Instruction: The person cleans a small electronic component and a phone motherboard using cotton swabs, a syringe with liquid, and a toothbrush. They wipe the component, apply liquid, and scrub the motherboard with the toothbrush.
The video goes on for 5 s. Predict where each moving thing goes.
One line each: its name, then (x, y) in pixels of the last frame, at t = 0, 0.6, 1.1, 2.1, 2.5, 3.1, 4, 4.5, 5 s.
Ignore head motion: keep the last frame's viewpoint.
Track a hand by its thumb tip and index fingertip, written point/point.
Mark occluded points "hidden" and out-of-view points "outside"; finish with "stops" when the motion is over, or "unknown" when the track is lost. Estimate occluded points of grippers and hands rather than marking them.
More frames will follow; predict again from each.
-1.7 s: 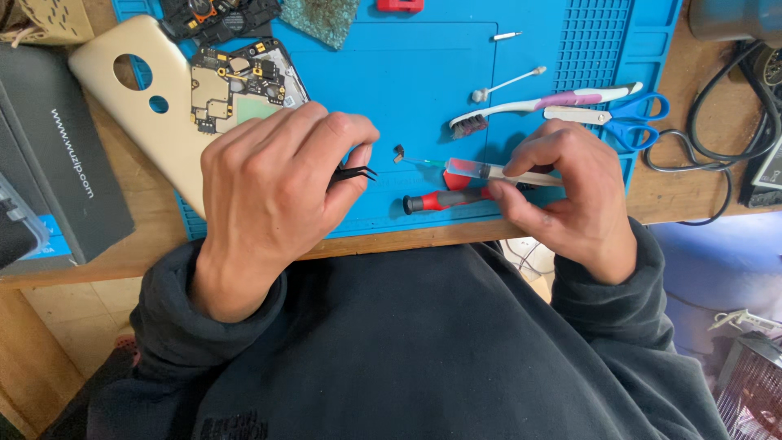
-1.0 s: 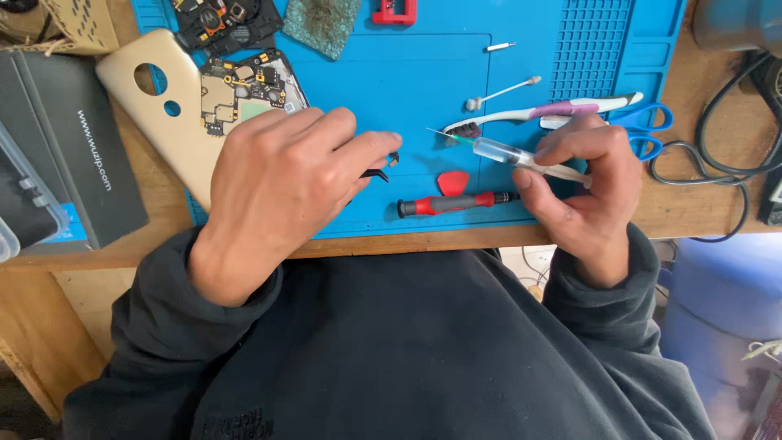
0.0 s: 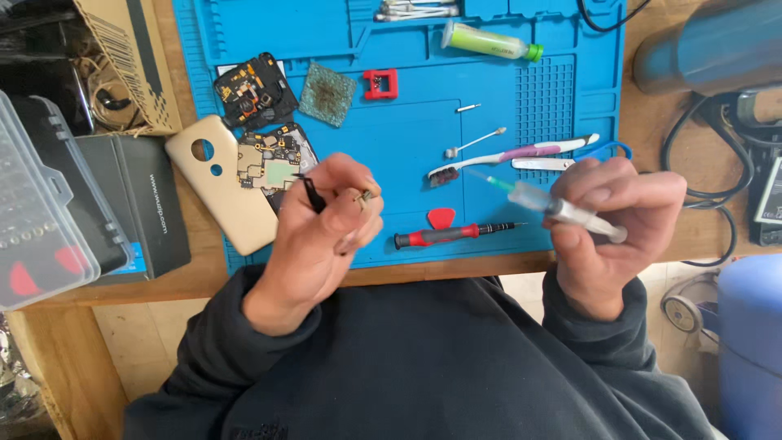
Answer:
small electronic component: (365, 197) (381, 205) (384, 208) (374, 206) (400, 228) (396, 219) (385, 206) (382, 208) (386, 217)
black curved tweezers: (318, 203) (347, 217) (349, 217) (343, 215) (332, 231) (358, 252) (353, 232) (354, 225) (346, 236)
clear syringe with green needle hub: (550, 205) (493, 235) (492, 235) (498, 234) (526, 225) (510, 242) (478, 211) (486, 195) (486, 195)
pink and white toothbrush: (516, 154) (516, 154) (516, 154) (516, 154) (516, 154) (516, 154) (516, 154) (525, 163) (509, 206)
left hand: (353, 200)/(366, 191) (370, 211)/(396, 210) (372, 212)/(399, 210) (367, 212)/(390, 213) (393, 230)/(395, 221) (386, 199)/(372, 222) (348, 186)/(359, 212) (372, 196)/(358, 206) (385, 208)/(379, 214)
right hand: (566, 228)/(606, 204) (497, 247)/(539, 225) (494, 246)/(536, 226) (498, 246)/(537, 228) (526, 239)/(576, 218) (504, 250)/(534, 234) (463, 244)/(475, 203) (508, 158)/(516, 152) (499, 214)/(509, 205)

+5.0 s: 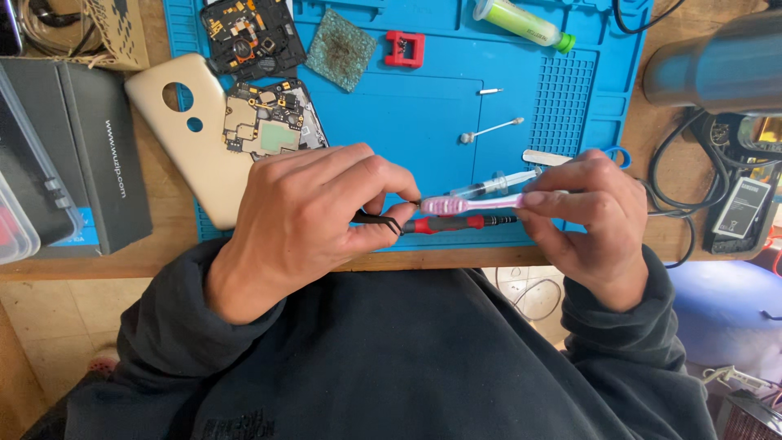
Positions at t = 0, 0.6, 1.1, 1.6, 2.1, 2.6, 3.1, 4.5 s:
small electronic component: (417, 203) (424, 213) (417, 227) (422, 216) (428, 206) hidden hidden (406, 182)
black curved tweezers: (365, 219) (369, 228) (342, 209) (380, 203) (376, 199) (380, 199) (379, 198) (364, 183)
pink and white toothbrush: (519, 202) (526, 211) (595, 211) (566, 212) (573, 221) (573, 219) (591, 220) (563, 193)
left hand: (411, 192)/(407, 199) (426, 202)/(416, 204) (410, 222)/(414, 220) (418, 208)/(435, 207) (420, 207)/(431, 206) (428, 207)/(437, 211) (423, 206)/(434, 208) (406, 182)/(418, 183)
right hand: (520, 209)/(534, 202) (521, 216)/(541, 212) (582, 218)/(607, 203) (531, 212)/(559, 202) (526, 219)/(551, 211) (521, 218)/(548, 212) (530, 209)/(557, 210) (498, 187)/(506, 186)

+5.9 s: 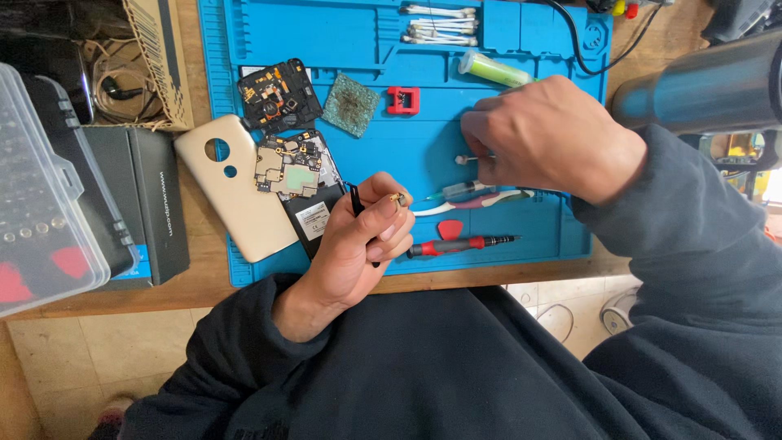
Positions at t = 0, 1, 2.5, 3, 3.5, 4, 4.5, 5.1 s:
cotton swab with fluffed tip: (484, 156) (443, 181) (438, 190) (438, 191) (436, 187) (438, 190) (437, 191) (476, 177)
right hand: (490, 156)/(499, 149) (445, 185)/(442, 179) (443, 192)/(437, 182) (442, 192)/(437, 183) (438, 192)/(438, 178) (434, 191)/(437, 180) (437, 193)/(438, 181) (472, 179)/(469, 168)

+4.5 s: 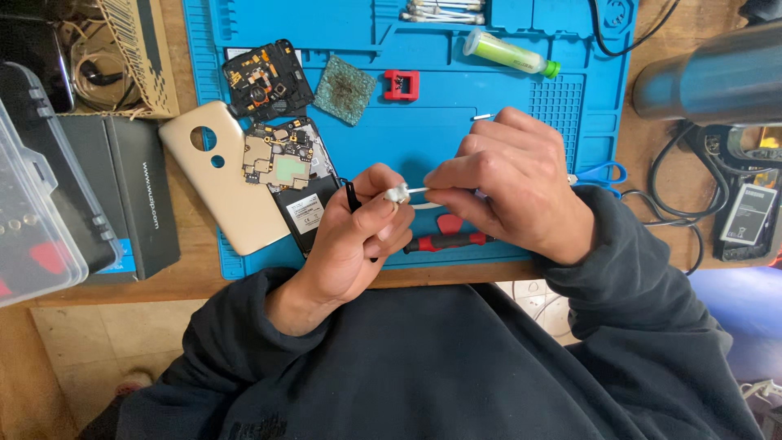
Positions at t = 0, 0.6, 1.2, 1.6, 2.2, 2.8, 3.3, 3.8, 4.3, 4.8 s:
small electronic component: (392, 197) (391, 199) (416, 215) (417, 221) (382, 204) (375, 217) (383, 227) (391, 237) (395, 239) (398, 240)
black curved tweezers: (354, 204) (353, 204) (366, 218) (364, 224) (352, 207) (330, 221) (337, 229) (339, 230) stops
pink and white toothbrush: (428, 205) (428, 205) hidden hidden (479, 203) (533, 214) (493, 237) (499, 228) (505, 232) (513, 235)
cotton swab with fluffed tip: (433, 188) (474, 175) (441, 174) (445, 175) (424, 150) stops
left hand: (386, 199)/(403, 195) (385, 194)/(402, 198) (404, 218)/(417, 207) (415, 232)/(415, 213) (384, 210)/(392, 206) (376, 223)/(373, 209) (400, 229)/(391, 220) (392, 239)/(384, 223) (403, 240)/(394, 225) (400, 243)/(391, 227)
right hand: (432, 191)/(433, 178) (469, 178)/(467, 165) (435, 219)/(428, 200) (435, 226)/(432, 198) (470, 217)/(495, 191) (559, 223)/(550, 209) (513, 247)/(511, 227) (526, 238)/(529, 211) (536, 233)/(543, 214) (540, 238)/(547, 218)

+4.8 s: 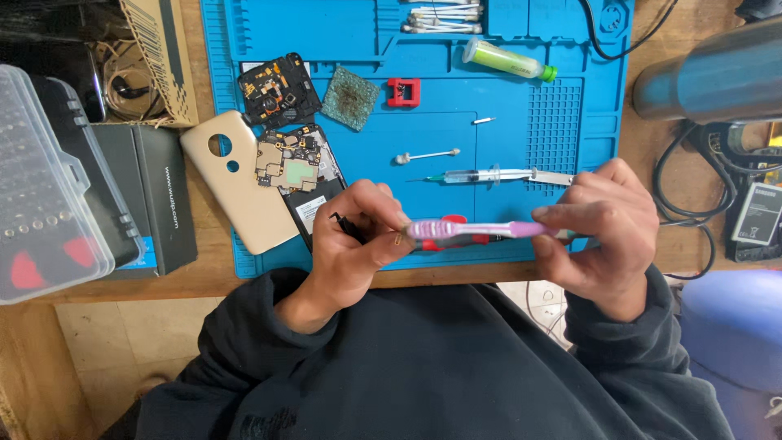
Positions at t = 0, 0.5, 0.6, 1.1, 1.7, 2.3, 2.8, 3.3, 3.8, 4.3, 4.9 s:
small electronic component: (400, 237) (402, 237) (396, 240) (406, 235) (426, 240) (445, 244) (437, 251) (432, 250) (431, 247) (428, 250) (432, 242)
black curved tweezers: (349, 229) (353, 228) (352, 229) (353, 231) (400, 257) (383, 256) (368, 257) (362, 256) (362, 256) (353, 255) (359, 252)
pink and white toothbrush: (508, 230) (505, 239) (504, 232) (536, 200) (483, 215) (494, 206) (545, 153) (479, 146) stops
cotton swab with fluffed tip: (428, 155) (428, 155) (428, 155) (428, 155) (428, 155) (428, 155) (428, 155) (428, 155) (420, 155) (445, 174) (486, 202)
left hand: (402, 240)/(393, 225) (398, 244)/(393, 231) (396, 241)/(390, 231) (412, 237)/(399, 229) (446, 222)/(447, 225) (450, 244)/(451, 231) (432, 255)/(428, 241) (431, 248)/(420, 239) (427, 249)/(420, 239) (423, 252)/(415, 239) (419, 249)/(416, 231)
right hand: (537, 234)/(544, 215) (528, 242)/(536, 223) (529, 239)/(536, 218) (561, 217)/(564, 199) (445, 240)/(454, 228) (448, 237)/(453, 240) (524, 171)/(549, 159) (437, 152)/(438, 140) (425, 135)/(454, 148) (455, 171)/(455, 171) (471, 222)/(471, 208)

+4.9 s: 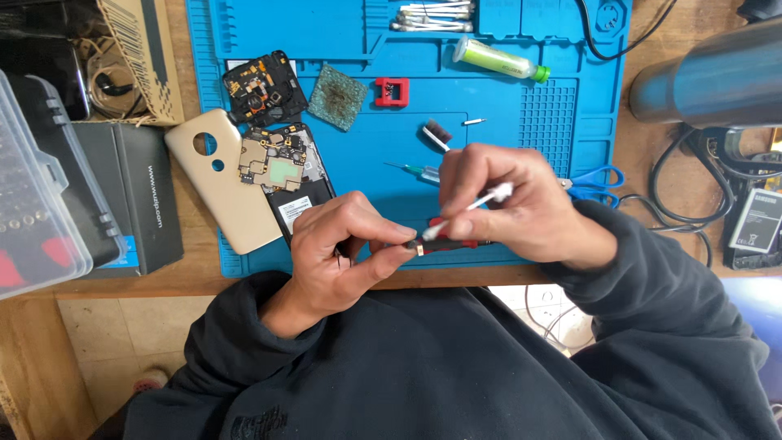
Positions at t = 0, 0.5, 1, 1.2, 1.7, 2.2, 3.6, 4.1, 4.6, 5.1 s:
small electronic component: (415, 247) (414, 246) (408, 246) (409, 246) (411, 248) (407, 246) hidden (386, 198) stops
black curved tweezers: (341, 255) (340, 253) (333, 252) (334, 252) (336, 253) (332, 252) (393, 246) (473, 222) (457, 223) (456, 223)
cotton swab with fluffed tip: (468, 209) (450, 210) (435, 224) (450, 216) (442, 234) (455, 179) (492, 150) stops
left hand: (402, 253)/(400, 236) (413, 250)/(408, 230) (407, 244)/(403, 227) (406, 245)/(402, 228) (408, 246)/(403, 232) (400, 248)/(391, 237) (377, 255)/(444, 202) (333, 236)/(319, 194) (334, 235)/(325, 206) (340, 239)/(343, 221)
right hand: (454, 229)/(456, 214) (452, 197)/(444, 212) (434, 227)/(425, 220) (445, 218)/(440, 214) (432, 236)/(431, 230) (447, 182)/(458, 179) (412, 262)/(409, 243) (483, 224)/(483, 222) (463, 222)/(465, 222) (456, 222)/(458, 221)

